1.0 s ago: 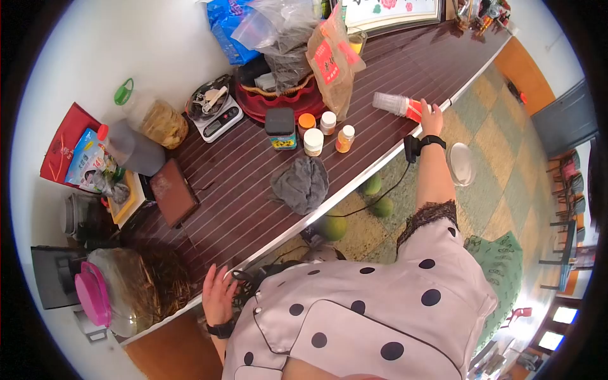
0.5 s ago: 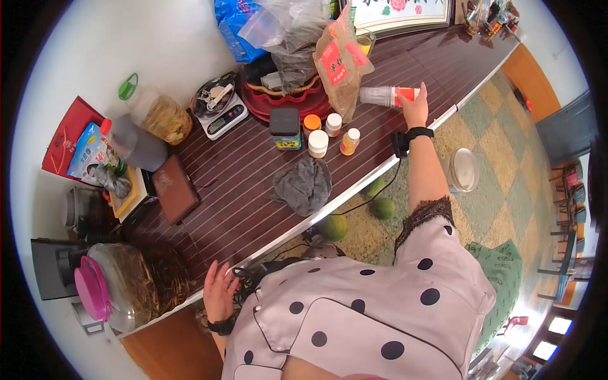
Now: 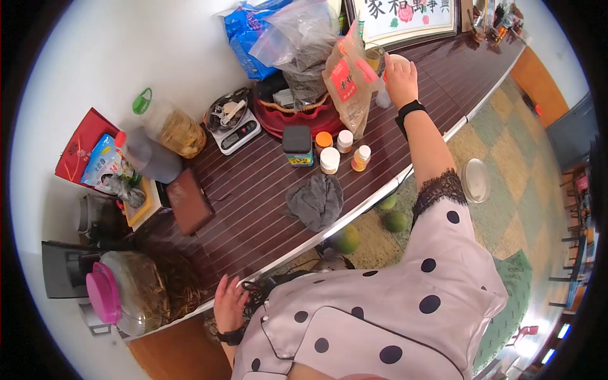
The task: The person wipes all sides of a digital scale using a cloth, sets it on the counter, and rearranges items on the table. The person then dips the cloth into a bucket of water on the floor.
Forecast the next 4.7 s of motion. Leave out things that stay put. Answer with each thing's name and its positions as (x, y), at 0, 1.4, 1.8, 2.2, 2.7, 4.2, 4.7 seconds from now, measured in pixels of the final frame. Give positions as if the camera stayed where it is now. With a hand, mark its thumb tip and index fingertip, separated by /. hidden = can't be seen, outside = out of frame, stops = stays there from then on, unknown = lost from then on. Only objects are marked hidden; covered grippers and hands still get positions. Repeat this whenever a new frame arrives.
brown leather notebook: (189, 201) (189, 201) (189, 201) (189, 201) (189, 202) (247, 245) (247, 245)
grey cloth: (316, 201) (316, 201) (316, 201) (316, 201) (316, 201) (367, 254) (465, 278)
left hand: (229, 289)/(225, 276) (229, 301)/(225, 287) (223, 307)/(220, 293) (221, 316)/(216, 302) (222, 338)/(219, 325) (282, 308)/(281, 288) (442, 257)/(440, 240)
right hand: (391, 74)/(386, 54) (386, 77)/(379, 54) (356, 118)/(378, 83) (204, 248)/(186, 230) (189, 247)/(181, 231) (395, 269)/(387, 257) (471, 280)/(470, 280)

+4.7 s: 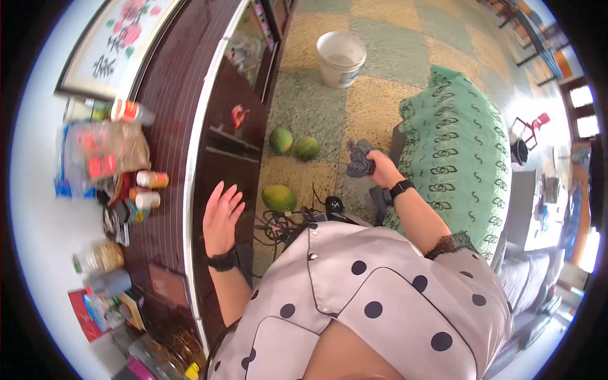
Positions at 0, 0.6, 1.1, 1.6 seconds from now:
grey cloth: (359, 158) (392, 98) (373, 24) (354, 28)
left hand: (223, 201)/(221, 184) (256, 40)/(260, 36) outside (328, 18)/(326, 24)
right hand: (366, 155)/(366, 156) (393, 97)/(394, 94) (381, 28)/(379, 24) (357, 31)/(357, 29)

